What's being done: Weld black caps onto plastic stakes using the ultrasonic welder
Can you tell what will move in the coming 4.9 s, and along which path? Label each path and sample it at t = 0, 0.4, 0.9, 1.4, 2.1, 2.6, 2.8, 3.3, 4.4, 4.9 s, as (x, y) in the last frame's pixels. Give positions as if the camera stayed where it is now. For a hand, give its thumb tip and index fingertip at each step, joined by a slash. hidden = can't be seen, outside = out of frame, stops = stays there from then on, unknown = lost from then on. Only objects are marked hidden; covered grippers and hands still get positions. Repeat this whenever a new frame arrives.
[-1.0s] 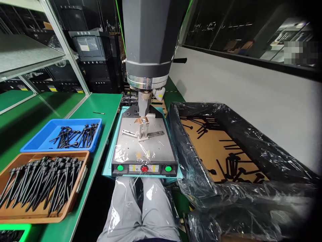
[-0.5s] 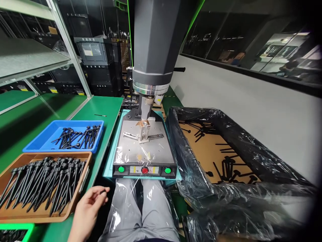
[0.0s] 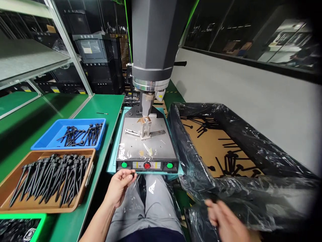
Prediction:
small black cap: (133, 174) (142, 181) (145, 179) (147, 179) (151, 167) (143, 127) (144, 120) stops
black plastic stake: hidden (144, 189) (144, 186) (146, 188) (151, 172) (148, 136) (147, 128) (146, 127) (144, 128) (144, 128)
clear plastic film: (146, 185) (146, 185) (146, 185) (146, 185) (146, 185) (146, 185) (146, 185) (146, 185) (145, 175) (145, 173)
left hand: (132, 176)/(130, 174) (141, 183)/(139, 178) (143, 180)/(141, 179) (146, 180)/(145, 179) (152, 172)/(150, 166) (146, 130)/(143, 127) (145, 122)/(143, 120) (147, 119)/(146, 120) (119, 148)/(116, 146) (122, 146)/(119, 148)

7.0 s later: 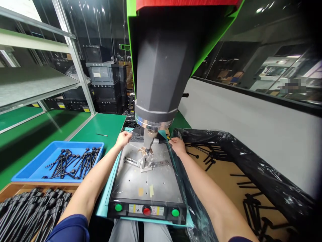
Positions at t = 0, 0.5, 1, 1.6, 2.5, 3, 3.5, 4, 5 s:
clear plastic film: (149, 165) (149, 164) (146, 166) (146, 166) (146, 166) (146, 166) (146, 177) (146, 178) (146, 236)
right hand: (169, 140)/(170, 140) (171, 138)/(172, 143) (180, 180)/(182, 178) (179, 222)/(186, 217) (175, 215)/(183, 210) (175, 219)/(184, 210) (184, 231)/(187, 232) (181, 227)/(180, 223) outside

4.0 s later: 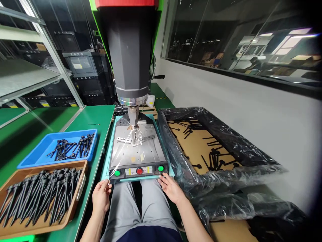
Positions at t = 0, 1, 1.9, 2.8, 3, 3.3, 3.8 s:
small black cap: (135, 127) (135, 127) (135, 127) (135, 127) (135, 127) (136, 135) (131, 155)
black plastic stake: (134, 136) (134, 136) (134, 136) (135, 135) (135, 135) (140, 138) (133, 159)
clear plastic film: (137, 149) (140, 183) (139, 180) stops
left hand: (109, 180)/(107, 181) (107, 224)/(106, 230) (110, 210)/(104, 206) (115, 190)/(115, 188) (116, 186)/(116, 184) (120, 178)/(120, 175) (131, 159)/(132, 156)
right hand: (165, 175)/(165, 174) (174, 208)/(178, 206) (176, 193)/(179, 194) (135, 129)/(134, 127) (135, 128)/(134, 126) (136, 137)/(135, 134) (129, 158)/(130, 153)

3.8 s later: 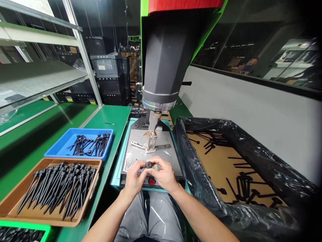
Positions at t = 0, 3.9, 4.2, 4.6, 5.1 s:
small black cap: hidden (136, 198) (147, 191) (154, 188) (150, 187)
black plastic stake: hidden hidden hidden (175, 192) (168, 194)
left hand: (148, 169)/(149, 166) (139, 201)/(138, 195) (150, 193)/(150, 189) (154, 190)/(155, 184) (151, 190)/(152, 183)

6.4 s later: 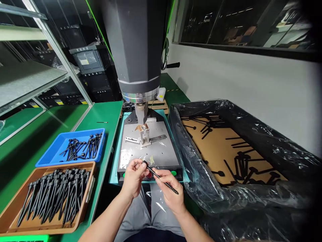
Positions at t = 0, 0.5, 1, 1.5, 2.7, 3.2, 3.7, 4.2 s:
clear plastic film: (148, 187) (148, 187) (148, 187) (148, 187) (148, 182) (146, 181) (145, 156) (145, 145)
small black cap: (145, 163) (141, 129) stops
black plastic stake: (161, 179) (143, 137) (144, 133) (143, 134) stops
left hand: (146, 164)/(142, 162) (142, 132)/(140, 129) (142, 128)/(142, 127) (141, 127)/(144, 127) (122, 154)/(121, 155) (116, 151)/(116, 153) (115, 135)/(113, 135) (118, 124)/(116, 123)
right hand: (157, 181)/(160, 180) (161, 190)/(161, 180) (165, 194)/(162, 186) (166, 196)/(163, 188) (163, 148)/(163, 148) (161, 145)/(164, 144) (165, 130)/(169, 124) (162, 118)/(166, 117)

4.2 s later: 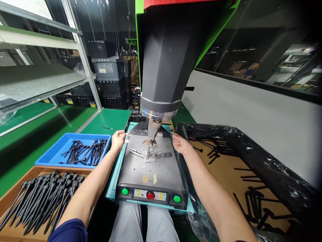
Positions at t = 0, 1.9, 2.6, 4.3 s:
right hand: (171, 135)/(176, 134) (185, 147)/(187, 147) (179, 202)/(185, 200) (176, 199)/(176, 200)

